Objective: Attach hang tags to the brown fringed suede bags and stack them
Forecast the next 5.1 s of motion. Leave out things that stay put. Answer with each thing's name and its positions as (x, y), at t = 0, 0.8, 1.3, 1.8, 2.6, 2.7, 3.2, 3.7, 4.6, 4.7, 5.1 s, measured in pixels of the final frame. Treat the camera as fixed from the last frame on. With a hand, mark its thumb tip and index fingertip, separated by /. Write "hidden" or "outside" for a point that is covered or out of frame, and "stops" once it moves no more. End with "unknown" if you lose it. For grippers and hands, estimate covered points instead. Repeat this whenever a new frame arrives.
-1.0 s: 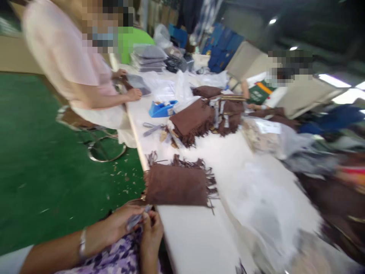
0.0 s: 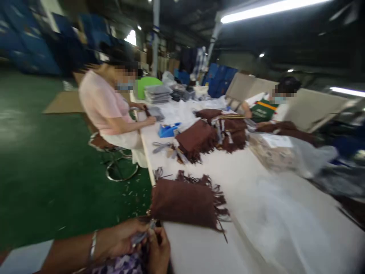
brown fringed suede bag: (185, 203) (184, 203) (178, 204) (204, 185) (204, 181) (207, 181) stops
large translucent white plastic bag: (288, 225) (288, 225) (288, 225) (288, 225) (284, 232) (284, 228) (282, 224) (300, 209) (287, 229) stops
small translucent wrapping sleeve: hidden hidden hidden hidden hidden hidden hidden hidden (261, 251) (262, 252) outside
right hand: (150, 231)/(146, 235) (148, 231)/(144, 234) (167, 226)/(164, 224) (193, 198)/(199, 189) (262, 230)/(262, 225) (262, 227)/(265, 225) (269, 241)/(273, 237) unknown

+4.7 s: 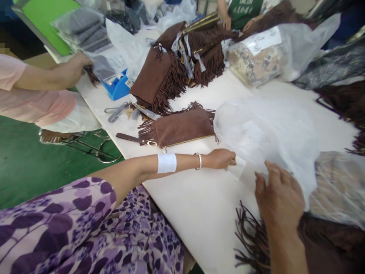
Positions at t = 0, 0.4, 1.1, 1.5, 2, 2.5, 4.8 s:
brown fringed suede bag: (182, 127) (182, 127) (182, 127) (182, 127) (180, 129) (174, 129) hidden
small translucent wrapping sleeve: (238, 167) (208, 198) (123, 197) (118, 179) (102, 178) (107, 174) (113, 161)
left hand: (235, 164)/(232, 164) (201, 198)/(202, 201) (134, 177)/(142, 178) (118, 182)/(114, 182) (105, 174)/(102, 178) (108, 175)/(108, 175) (110, 156)/(119, 161)
right hand: (260, 175)/(269, 162) (217, 191)/(207, 189) (136, 194)/(144, 189) (128, 177)/(134, 176) (130, 151)/(129, 148) (122, 161)/(126, 163) unknown

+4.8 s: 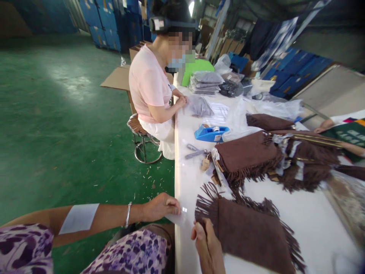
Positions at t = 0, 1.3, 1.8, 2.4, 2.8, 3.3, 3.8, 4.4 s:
brown fringed suede bag: hidden (251, 235) (252, 234) (239, 240) (238, 241) (237, 244) stops
small translucent wrapping sleeve: (178, 215) (180, 220) (177, 231) (148, 225) (165, 241) (180, 248) (187, 246) (186, 251)
left hand: (183, 213)/(180, 216) (183, 216)/(183, 221) (180, 228)/(179, 237) (154, 222)/(147, 229) (169, 235)/(162, 245) (193, 239)/(185, 248) (192, 238)/(189, 250) (194, 243)/(192, 244)

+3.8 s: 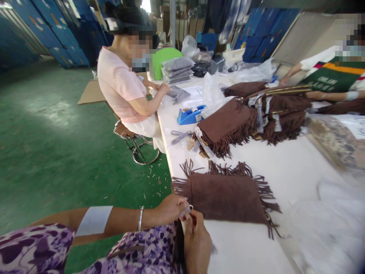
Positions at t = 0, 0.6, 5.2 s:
right hand: (191, 216)/(189, 215) (194, 216)/(192, 214) outside

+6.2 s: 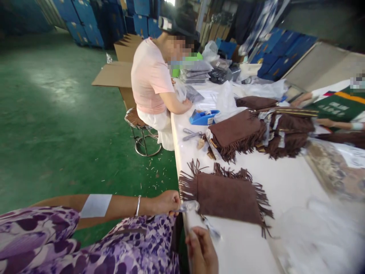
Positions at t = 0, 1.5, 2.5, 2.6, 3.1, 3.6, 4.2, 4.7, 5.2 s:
brown fringed suede bag: (227, 199) (225, 194) (224, 195) (226, 196) (227, 194) (222, 195) stops
small translucent wrapping sleeve: (188, 207) (182, 207) (189, 203) (189, 203) (186, 202) (167, 216) (169, 216) (170, 217) (170, 220)
left hand: (181, 209)/(180, 207) (179, 204)/(179, 208) (183, 200)/(181, 205) (183, 201)/(181, 206) (181, 199)/(178, 204) (177, 209)/(176, 208) (178, 210)/(181, 212) (177, 209)/(179, 211) (178, 211)/(179, 216)
right hand: (190, 227)/(187, 230) (182, 205)/(188, 202) (184, 204)/(181, 202) (184, 204)/(181, 201) (183, 204)/(179, 200) (178, 208)/(174, 206) (181, 210)/(179, 205) (181, 209)/(182, 199) (186, 221)/(192, 210)

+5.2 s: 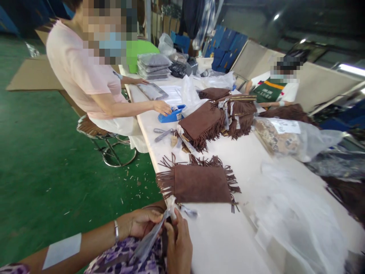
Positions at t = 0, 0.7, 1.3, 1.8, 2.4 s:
small translucent wrapping sleeve: (155, 231) (151, 222) (167, 205) (167, 203) (165, 230)
left hand: (162, 218)/(165, 221) (158, 205)/(160, 215) (167, 210)/(165, 213) (170, 206)/(164, 212) (174, 218)/(170, 220)
right hand: (173, 224)/(176, 211) (183, 222)/(182, 218) (200, 187)/(207, 176) (212, 189)/(212, 179) (196, 220)/(194, 220)

